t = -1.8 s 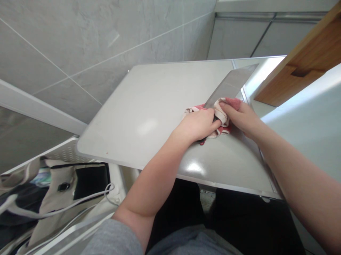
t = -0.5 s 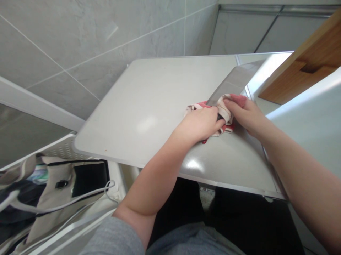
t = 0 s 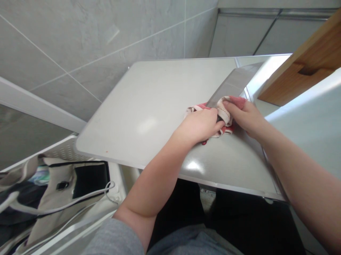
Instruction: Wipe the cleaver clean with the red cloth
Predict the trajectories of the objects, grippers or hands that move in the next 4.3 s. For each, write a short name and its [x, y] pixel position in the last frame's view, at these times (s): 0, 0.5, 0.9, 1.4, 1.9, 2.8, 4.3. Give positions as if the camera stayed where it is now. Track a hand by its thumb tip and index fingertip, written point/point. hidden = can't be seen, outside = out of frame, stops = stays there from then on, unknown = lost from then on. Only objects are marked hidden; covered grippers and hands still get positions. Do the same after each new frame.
black-handled steel cleaver: [229, 90] [227, 90] [226, 91] [227, 91] [236, 88] [253, 85] [253, 91]
red and white cloth: [223, 113] [224, 112] [227, 113] [229, 111] [234, 112] [243, 107] [250, 102]
left hand: [223, 122]/[216, 121] [226, 120]/[214, 119] [232, 123]/[218, 122] [244, 123]/[221, 123] [237, 126]/[224, 124] [247, 126]/[231, 124] [234, 132]/[221, 124]
right hand: [220, 103]/[221, 109] [221, 102]/[222, 108] [223, 102]/[225, 107] [230, 100]/[232, 99] [231, 103]/[236, 100] [250, 94]/[256, 94] [290, 73]/[255, 82]

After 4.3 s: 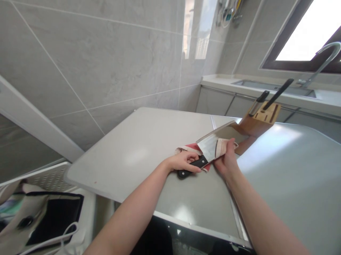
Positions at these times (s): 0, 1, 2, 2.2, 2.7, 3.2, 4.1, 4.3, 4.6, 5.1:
black-handled steel cleaver: [212, 145] [207, 132] [211, 134] [211, 133] [210, 133] [209, 133] [203, 132] stops
red and white cloth: [214, 151] [209, 152] [203, 153] stops
left hand: [202, 173]/[195, 165] [201, 161]/[200, 156] [201, 164]/[194, 163] [202, 164]/[194, 163] [201, 163]/[193, 163] [201, 163]/[192, 162] [200, 160]/[191, 160] stops
right hand: [231, 138]/[216, 138] [210, 160]/[203, 145] [201, 150]/[199, 147] [202, 149]/[199, 148] [201, 148]/[199, 149] stops

